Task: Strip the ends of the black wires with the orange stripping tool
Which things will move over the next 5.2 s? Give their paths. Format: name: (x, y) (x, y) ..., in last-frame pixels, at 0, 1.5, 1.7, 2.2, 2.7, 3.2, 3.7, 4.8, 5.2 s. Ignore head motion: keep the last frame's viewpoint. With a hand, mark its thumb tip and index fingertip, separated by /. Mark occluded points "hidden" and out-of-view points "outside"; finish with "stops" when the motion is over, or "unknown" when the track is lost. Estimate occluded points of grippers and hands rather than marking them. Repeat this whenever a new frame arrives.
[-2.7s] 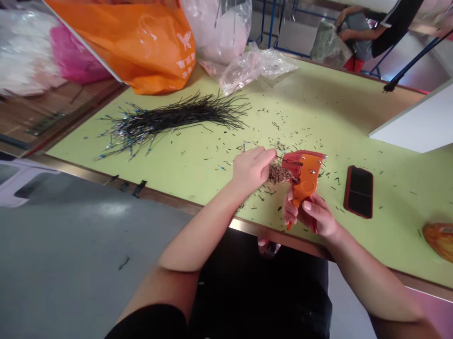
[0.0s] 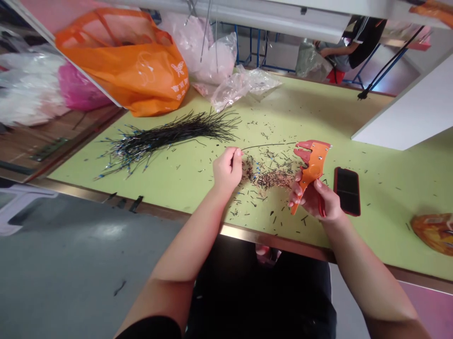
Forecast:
orange wire stripping tool: (312, 168) (310, 169) (308, 170) (305, 172) (289, 177) (286, 180) (296, 178) (308, 161) (289, 167)
single black wire: (258, 146) (260, 150) (259, 150) (257, 151) (264, 143) (269, 156) (261, 160) (236, 175) (247, 142)
left hand: (238, 150)/(242, 157) (241, 153)/(245, 158) (241, 153)/(244, 159) (240, 151)/(243, 156) (264, 165)/(272, 154) (261, 166)/(270, 160) (252, 162)/(259, 165) (225, 141)/(239, 156) (249, 148)/(249, 160)
right hand: (316, 182)/(299, 181) (320, 182)/(296, 181) (318, 183)/(295, 184) (309, 186)/(292, 188) (284, 194)/(279, 196) (283, 198)/(279, 199) (300, 201)/(285, 197) (300, 172)/(301, 165) (284, 186)/(277, 179)

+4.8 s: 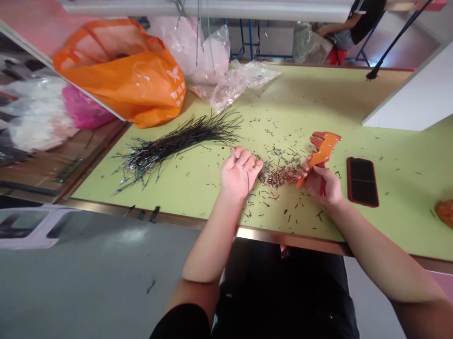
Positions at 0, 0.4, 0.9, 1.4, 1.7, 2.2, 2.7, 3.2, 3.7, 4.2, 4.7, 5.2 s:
orange wire stripping tool: (321, 155) (301, 164) (312, 164) (325, 160) (328, 160) (314, 166) (306, 174) (307, 176) (305, 176) (314, 178) (330, 169) hidden
single black wire: (247, 177) (255, 142) (264, 149) (222, 182) (220, 179) (276, 149) (286, 162) (285, 164) (284, 161) (287, 161) (296, 156) (233, 158)
left hand: (232, 144)/(248, 158) (258, 149)/(258, 161) (252, 168)/(253, 172) (261, 166)/(256, 164) (260, 159)/(260, 162) (273, 153)/(275, 152) (280, 162)/(281, 164) (280, 163)/(280, 167) (272, 166)/(279, 165) (268, 164)/(280, 165) (283, 159)/(282, 166) (237, 130)/(236, 148)
right hand: (313, 168)/(313, 161) (298, 184)/(289, 178) (301, 181)/(295, 170) (309, 170)/(311, 165) (314, 167)/(313, 170) (303, 175)/(302, 182) (298, 183)/(295, 189) (294, 182)/(300, 195) (296, 177)/(297, 194) (311, 181)/(302, 195) (334, 171)/(316, 182) unknown

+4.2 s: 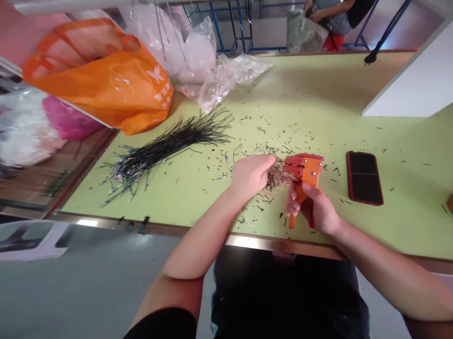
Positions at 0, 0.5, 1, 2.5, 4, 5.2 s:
orange wire stripping tool: (306, 179) (323, 169) hidden (298, 182) (309, 174) (306, 169)
single black wire: (279, 160) (284, 156) (217, 162) (256, 166) (272, 155) (283, 170)
left hand: (259, 165)/(272, 165) (269, 160)/(270, 168) (218, 131)/(218, 151) (252, 146)/(244, 168) (257, 153)/(249, 160) (277, 177)/(280, 175)
right hand: (302, 183)/(295, 199) (327, 171)/(308, 184) unknown

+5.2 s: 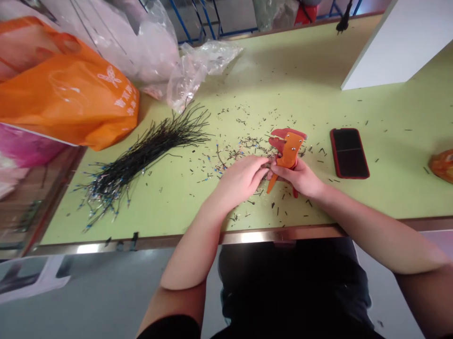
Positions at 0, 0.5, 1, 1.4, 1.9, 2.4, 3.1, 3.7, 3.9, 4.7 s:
orange wire stripping tool: (288, 154) (286, 160) (284, 166) (285, 166) (283, 167) (282, 164) (282, 165) (283, 167) (283, 167) (366, 131)
single black wire: (268, 159) (255, 152) (258, 154) (259, 156) (258, 158) (257, 155) (259, 152) (261, 155) (261, 155) (205, 143)
left hand: (262, 168)/(265, 165) (247, 153)/(251, 156) (251, 156)/(253, 159) (252, 157)/(255, 161) (253, 159)/(255, 165) (244, 156)/(248, 161) (247, 152)/(251, 157) (249, 158)/(255, 160) (250, 158)/(255, 161) (214, 143)/(225, 144)
right hand: (273, 167)/(273, 170) (278, 169)/(275, 176) (274, 175)/(276, 187) (272, 171)/(282, 189) (274, 169)/(283, 188) (287, 164)/(286, 184) (288, 161)/(274, 182) (278, 165)/(277, 187) (276, 165)/(278, 187) (348, 130)/(336, 151)

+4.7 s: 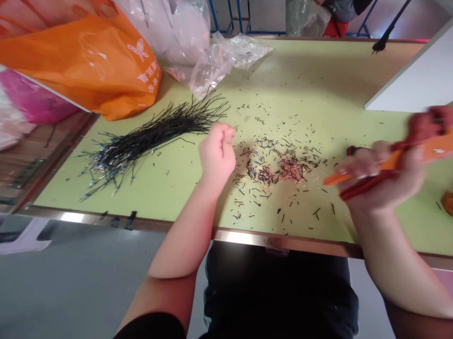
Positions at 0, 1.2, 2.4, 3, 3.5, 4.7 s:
orange wire stripping tool: (403, 158) (308, 173) hidden (332, 161) (310, 165) (316, 162)
single black wire: (226, 137) (275, 154) (219, 135) (273, 147) (284, 160) (238, 163)
left hand: (236, 139)/(244, 142) (265, 155)/(268, 160) (229, 136)/(240, 138) (265, 151)/(267, 153) (277, 162)/(276, 168) (287, 177)/(284, 184)
right hand: (385, 153)/(363, 171) (300, 173)/(295, 192) unknown

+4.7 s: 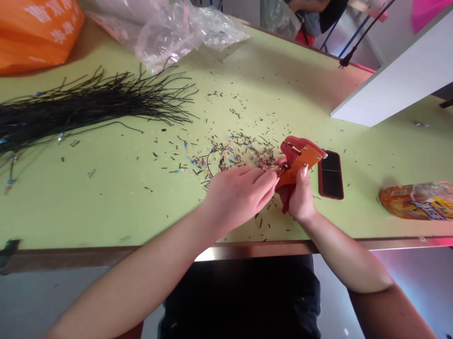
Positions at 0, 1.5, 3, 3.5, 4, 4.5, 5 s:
single black wire: (210, 162) (217, 155) stops
left hand: (270, 179)/(266, 187) (277, 178)/(259, 175) (277, 183)/(260, 182) (278, 184)/(261, 183) (278, 182)/(257, 184) (278, 184)/(258, 185) (276, 179)/(258, 180)
right hand: (303, 164)/(280, 164) (312, 159)/(273, 164) (317, 151)/(305, 160) (312, 149)/(299, 152) (322, 141)/(299, 141) (315, 148)/(304, 147) (287, 156)/(289, 144)

